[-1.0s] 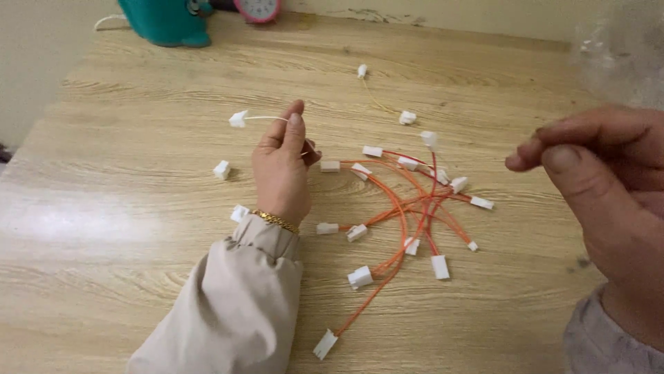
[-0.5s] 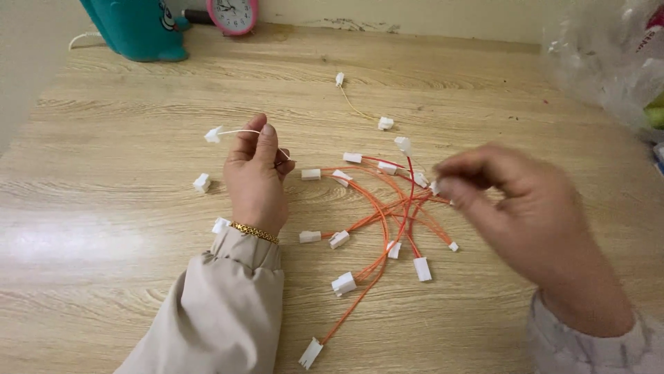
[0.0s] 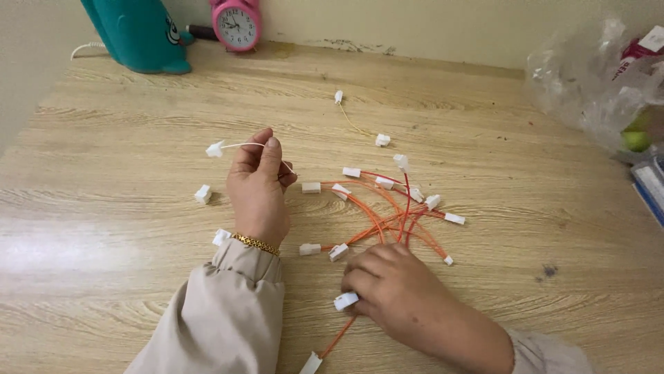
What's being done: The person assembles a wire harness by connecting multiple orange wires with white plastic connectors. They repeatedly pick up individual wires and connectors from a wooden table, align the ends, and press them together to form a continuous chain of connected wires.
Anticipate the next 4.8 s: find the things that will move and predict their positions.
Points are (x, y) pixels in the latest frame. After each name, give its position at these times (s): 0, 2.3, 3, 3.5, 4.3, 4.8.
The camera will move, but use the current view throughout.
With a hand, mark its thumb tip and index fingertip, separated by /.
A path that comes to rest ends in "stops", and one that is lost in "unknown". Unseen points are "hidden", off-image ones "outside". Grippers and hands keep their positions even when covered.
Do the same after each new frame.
white wire with white connector: (246, 144) hidden (240, 151) (245, 150) (277, 151) (303, 171)
right hand: (344, 308)/(344, 288) outside (392, 300)/(385, 288) (345, 306)/(356, 297) (353, 151)/(344, 148) (357, 153)/(353, 148)

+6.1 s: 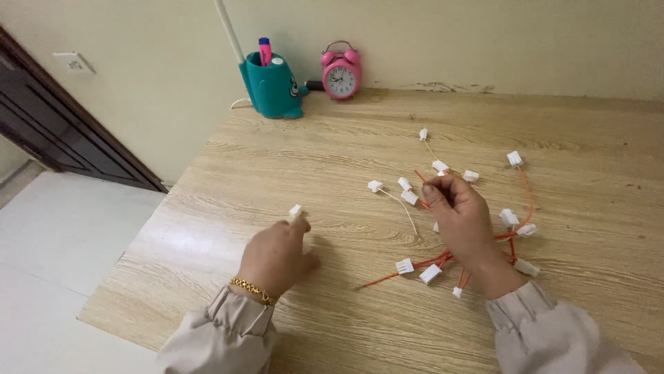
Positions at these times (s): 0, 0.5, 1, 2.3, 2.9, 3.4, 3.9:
white plastic connector: (337, 215) (374, 182) (390, 177) (397, 188) stops
bundle of orange wires with white connectors: (456, 247) (457, 248) (463, 246) (466, 248) (467, 249) (475, 247) (481, 247)
left hand: (318, 260)/(309, 232) (375, 195)/(370, 175) (395, 188)/(393, 169) (396, 197)/(405, 177) (394, 189)/(403, 175) (399, 194)/(403, 182) (401, 196)/(404, 185)
right hand: (428, 187)/(426, 187) (426, 186)/(424, 184) (416, 188)/(415, 186) (421, 192)/(420, 189) (417, 196)/(417, 195) stops

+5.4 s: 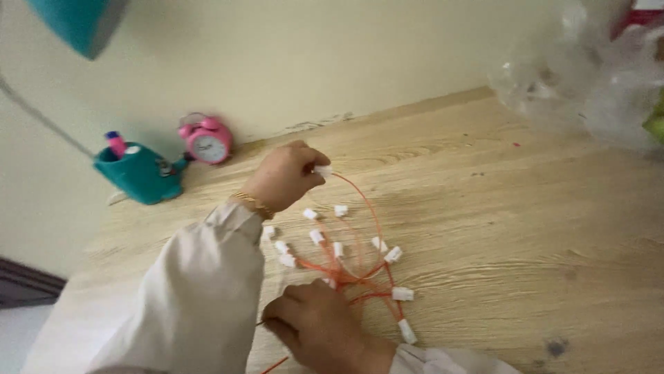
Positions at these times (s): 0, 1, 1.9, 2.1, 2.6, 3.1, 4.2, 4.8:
white plastic connector: (323, 171) (245, 254) (258, 257) (262, 259) (260, 255) (237, 243) (245, 243) (242, 243)
bundle of orange wires with white connectors: (348, 275) (296, 310) (312, 316) (313, 317) (308, 308) (332, 286) (342, 282) (312, 283)
left hand: (320, 179)/(326, 166) (238, 262)/(253, 238) (252, 266)/(266, 245) (256, 267)/(268, 247) (255, 260)/(266, 241) (231, 248)/(240, 233) stops
right hand: (266, 322)/(266, 317) (253, 261)/(252, 258) (266, 265)/(268, 262) (265, 267)/(268, 262) (258, 263)/(263, 246) (324, 222)/(322, 211) (350, 245)/(364, 225) (313, 218)/(308, 205)

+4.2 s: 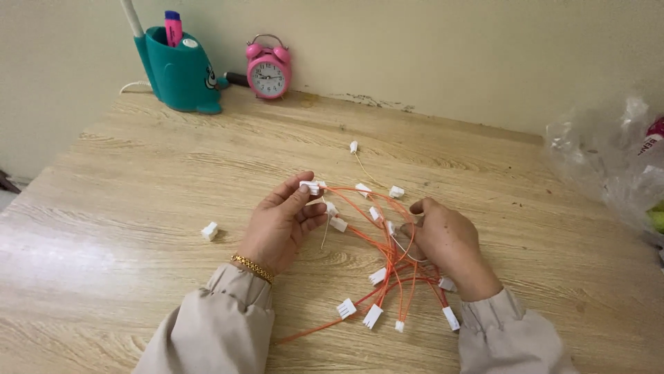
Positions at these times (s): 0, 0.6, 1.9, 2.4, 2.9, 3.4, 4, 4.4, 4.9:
white plastic connector: (310, 188) (312, 186) (339, 203) (348, 209) (349, 207) (348, 207) (344, 202) stops
bundle of orange wires with white connectors: (392, 258) (392, 248) (384, 284) stops
left hand: (305, 187)/(311, 176) (309, 186)/(312, 179) (333, 203)/(346, 193) (341, 209)/(350, 198) (341, 208)/(352, 198) (342, 210)/(350, 196) (338, 203)/(334, 193) stops
right hand: (402, 226)/(416, 212) (428, 187)/(427, 174) (369, 219)/(369, 217) (366, 221)/(364, 219) (365, 222)/(366, 216) (363, 223)/(364, 220) (361, 214)/(364, 214) (356, 208)/(358, 209) (359, 214)/(361, 214)

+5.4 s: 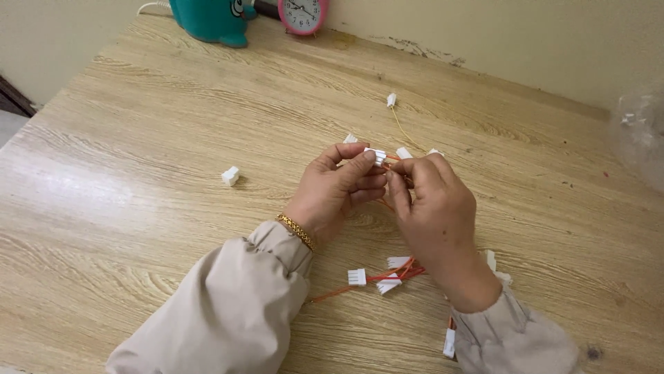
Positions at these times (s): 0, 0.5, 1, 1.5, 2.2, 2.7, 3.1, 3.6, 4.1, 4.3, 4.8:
white plastic connector: (376, 157) (366, 148) (362, 146) (354, 141) (360, 152) (360, 150) (360, 150) (360, 150) hidden hidden hidden
bundle of orange wires with white connectors: (413, 252) (429, 227) (429, 212) (435, 228) (443, 231) (439, 226) (440, 226) (431, 228) (422, 243) (418, 244) (420, 236)
left hand: (370, 153)/(366, 150) (358, 148)/(355, 144) (354, 145)/(355, 140) (349, 145)/(342, 140) (350, 153)/(347, 137) (298, 121)/(298, 107) (348, 165)/(356, 153) (358, 175)/(366, 166) (369, 155)/(381, 151) (367, 152)/(377, 150) (364, 155)/(368, 149)
right hand: (395, 174)/(400, 170) (330, 309)/(341, 287) (339, 286)/(353, 282) (483, 174)/(483, 160) (503, 164)/(500, 152) (472, 225)/(456, 228) (494, 217)/(477, 214) (470, 203)/(454, 199) (414, 194)/(413, 192) (418, 189)/(418, 192) (426, 182)/(422, 177)

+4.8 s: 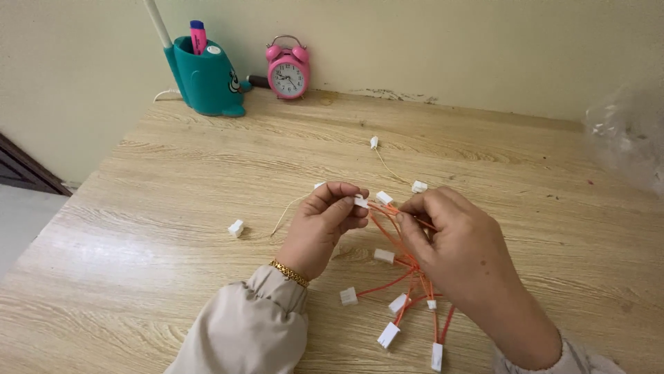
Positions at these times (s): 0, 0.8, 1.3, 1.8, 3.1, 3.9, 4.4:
left hand: (353, 200)/(355, 194) (354, 202)/(351, 192) (355, 201)/(359, 186) (357, 203)/(361, 188) (362, 208)/(363, 193) (350, 199)/(351, 185) (336, 194)/(333, 182)
right hand: (405, 219)/(402, 215) (390, 221)/(388, 219) (402, 224)/(402, 229) (404, 221)/(399, 225) (409, 204)/(408, 204) (424, 205)/(435, 193) (467, 174)/(462, 166)

